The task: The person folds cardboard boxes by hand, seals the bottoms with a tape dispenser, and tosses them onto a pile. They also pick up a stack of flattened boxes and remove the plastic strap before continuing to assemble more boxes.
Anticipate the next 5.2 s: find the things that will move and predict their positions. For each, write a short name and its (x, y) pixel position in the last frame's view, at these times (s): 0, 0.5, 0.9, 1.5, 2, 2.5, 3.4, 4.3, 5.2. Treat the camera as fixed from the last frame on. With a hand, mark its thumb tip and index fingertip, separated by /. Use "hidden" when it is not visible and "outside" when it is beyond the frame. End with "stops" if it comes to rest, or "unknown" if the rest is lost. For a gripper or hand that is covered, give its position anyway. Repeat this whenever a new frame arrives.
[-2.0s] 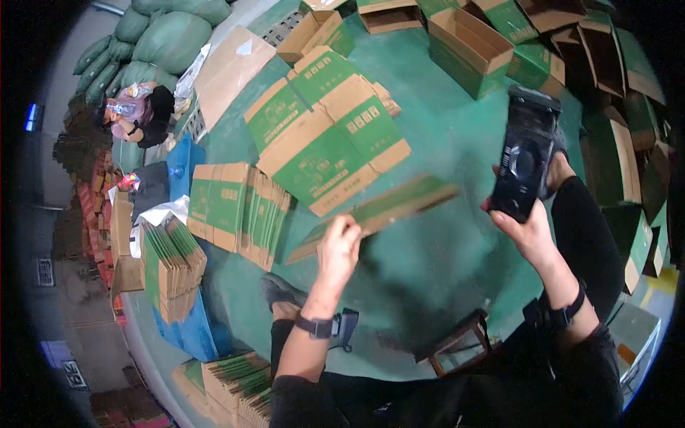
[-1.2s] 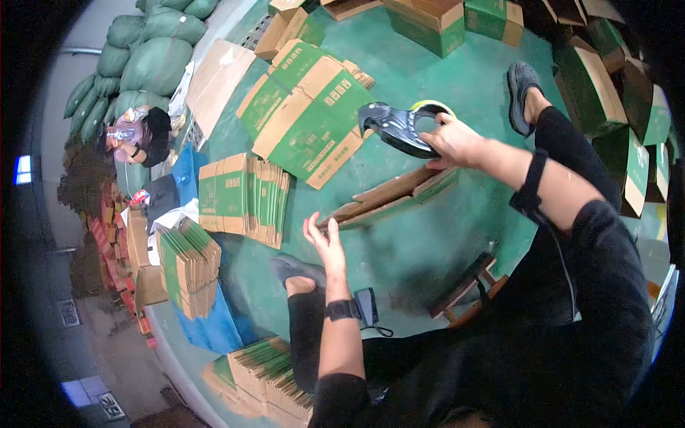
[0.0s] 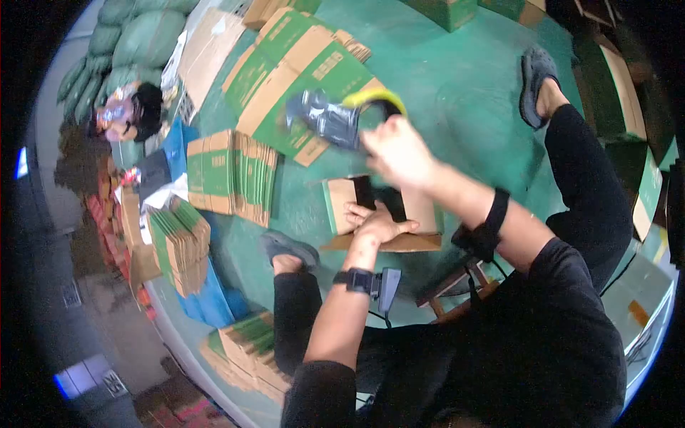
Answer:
black tape dispenser with yellow tape roll: (345, 116) (387, 155) (370, 194) (276, 197) (295, 217) (454, 207) hidden (478, 60) (417, 149)
green and brown cardboard box: (383, 212) (380, 213) (384, 203) (372, 203) (372, 207) (384, 205) hidden hidden hidden
green and brown cardboard box: (305, 94) (305, 94) (305, 94) (305, 94) (305, 94) (305, 94) (305, 94) (356, 153) (384, 218)
left hand: (417, 229)/(372, 201) (334, 206)/(314, 196) (344, 194)/(319, 186) (392, 236)/(376, 210) (384, 237)/(380, 216) (357, 194)/(328, 189) unknown
right hand: (378, 167)/(375, 157) (401, 188)/(390, 176) (380, 201)/(363, 185) (278, 201)/(267, 188) (273, 217)/(282, 206) (488, 220)/(472, 202) unknown

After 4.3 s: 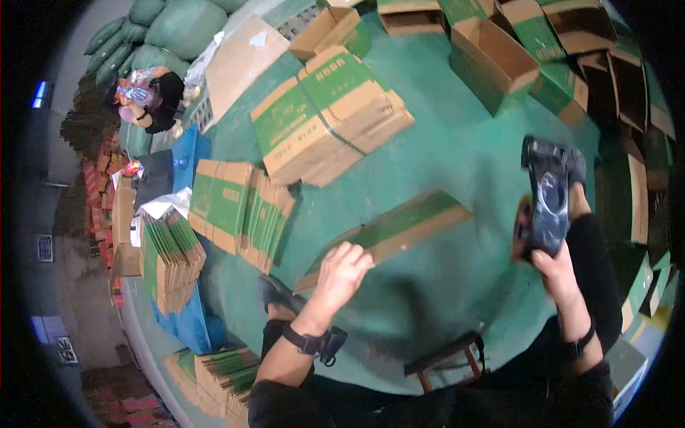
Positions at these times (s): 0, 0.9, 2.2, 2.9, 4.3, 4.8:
black tape dispenser with yellow tape roll: (544, 200) (453, 254) (386, 268) (401, 265) (490, 322) (466, 317)
green and brown cardboard box: (385, 235) (396, 299) (396, 299) (406, 280) (408, 282) (396, 286)
left hand: (365, 261)/(364, 258) (345, 324)/(322, 307) (352, 311)/(337, 295) (402, 329)/(392, 300) (372, 268)/(347, 267) (367, 260)/(350, 258)
right hand: (533, 254)/(526, 222) (460, 304)/(465, 278) (413, 299)/(404, 286) (406, 286)/(396, 271) (510, 336)/(501, 318) (442, 308)/(458, 301)

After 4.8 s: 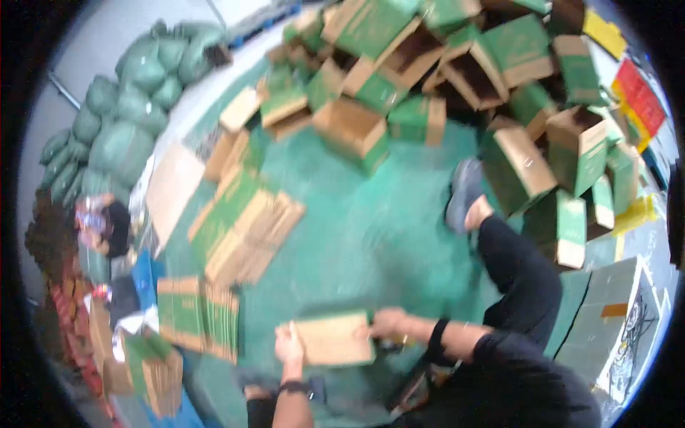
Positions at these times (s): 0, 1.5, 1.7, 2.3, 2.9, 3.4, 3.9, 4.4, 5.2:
black tape dispenser with yellow tape roll: (390, 338) (357, 302) (358, 299) (378, 297) (373, 349) (377, 341) (386, 314) (435, 312) (397, 264)
bundle of flattened cardboard boxes: outside outside outside outside outside outside outside (159, 393) (258, 270)
green plastic strap: outside outside outside outside outside outside outside (112, 403) (235, 262)
left hand: (292, 322)/(282, 326) (247, 373)/(243, 368) (202, 387)/(199, 380) outside outside outside outside (114, 422)/(116, 426) (232, 268)/(232, 270)
right hand: (357, 336)/(381, 330) (375, 301)/(359, 297) (360, 289)/(341, 296) (360, 291)/(352, 295) (354, 347)/(346, 353) (361, 339)/(353, 345) (382, 308)/(373, 313) (437, 298)/(427, 302) (385, 279)/(387, 282)

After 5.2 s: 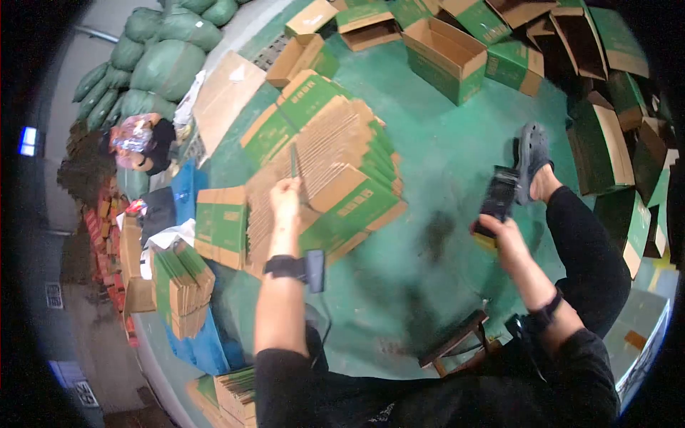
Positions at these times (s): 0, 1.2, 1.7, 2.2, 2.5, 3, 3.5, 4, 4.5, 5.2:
black tape dispenser with yellow tape roll: (493, 205) (463, 234) stops
green plastic strap: (295, 171) (320, 185) (321, 190) (325, 191) (326, 191) (323, 191) (326, 184) (307, 167) (410, 361) hidden
left hand: (296, 177)/(296, 179) (352, 214)/(343, 216) (347, 224)/(341, 221) (349, 224)/(349, 222) (350, 226)/(350, 224) (346, 222)/(348, 224) (365, 254)/(369, 259) (349, 242)/(351, 236) (356, 238)/(358, 235) (500, 283)/(482, 288)
right hand: (483, 219)/(480, 223) (370, 219)/(357, 204) (351, 225)/(348, 217) (349, 224)/(354, 217) (353, 223)/(353, 219) (350, 222)/(355, 216) (352, 216)/(355, 215) (377, 259)/(379, 256) (433, 383)/(449, 388) unknown

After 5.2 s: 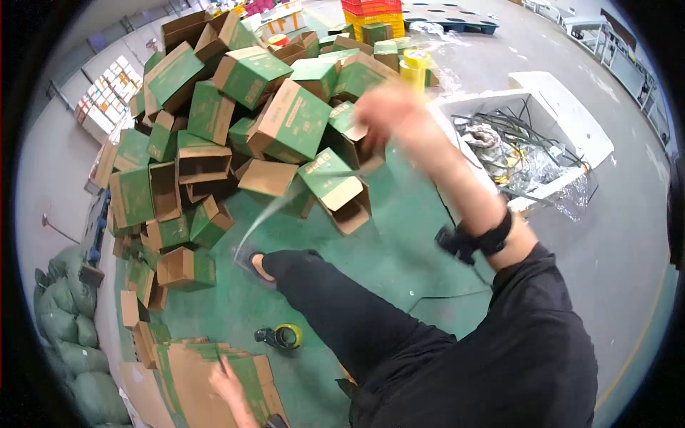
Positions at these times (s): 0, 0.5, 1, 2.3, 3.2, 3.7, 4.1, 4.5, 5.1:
black tape dispenser with yellow tape roll: (279, 337) (279, 337) (279, 337) (281, 334) (246, 373) (246, 375) (231, 394) (249, 418) (264, 398)
green plastic strap: (284, 201) (341, 253) (524, 136) hidden hidden hidden hidden hidden hidden
green and brown cardboard box: hidden hidden hidden (230, 394) (261, 412) (270, 409) (278, 411) (275, 400) (284, 409)
left hand: (229, 361)/(230, 370) (331, 301)/(322, 273) (265, 358)/(252, 338) (231, 408)/(212, 406) (257, 425)/outside outside outside (275, 403)/(271, 402) outside
right hand: (368, 112)/(352, 114) (368, 222)/(367, 214) (511, 165)/(506, 153) (292, 351)/(290, 334) (269, 387)/(264, 372) (268, 379)/(259, 369) (255, 400)/(246, 390) (260, 409)/(256, 408) (275, 396)/(261, 398)

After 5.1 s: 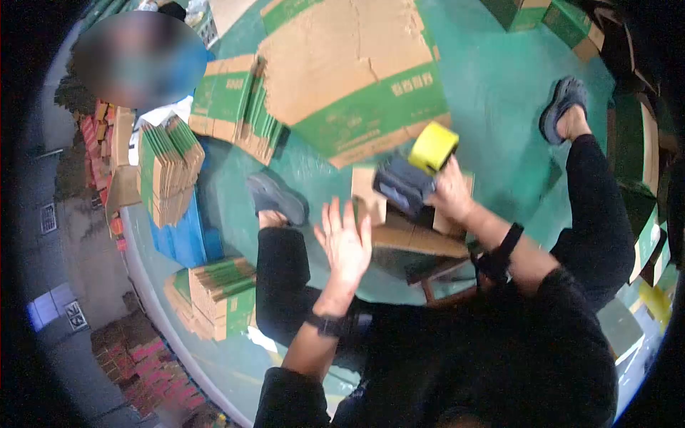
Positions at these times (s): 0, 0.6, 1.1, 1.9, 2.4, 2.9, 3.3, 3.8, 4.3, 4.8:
black tape dispenser with yellow tape roll: (415, 171) (410, 192) (315, 172) (377, 201) (538, 216) (509, 233) hidden (646, 125) (524, 89) (470, 119)
green and brown cardboard box: (412, 214) (409, 190) (404, 196) (401, 194) (423, 193) (429, 202) hidden hidden hidden hidden
green and brown cardboard box: hidden hidden hidden hidden hidden hidden hidden (404, 105) (407, 172) (391, 170)
left hand: (371, 216)/(352, 201) (371, 177)/(350, 161) (409, 231)/(403, 201) (410, 229)/(406, 206) (388, 162)/(361, 168) (373, 185)/(384, 181) unknown
right hand: (427, 191)/(418, 171) (406, 188)/(397, 174) (348, 187)/(319, 162) (393, 215)/(385, 190) (546, 230)/(536, 211) (485, 219)/(485, 205) unknown

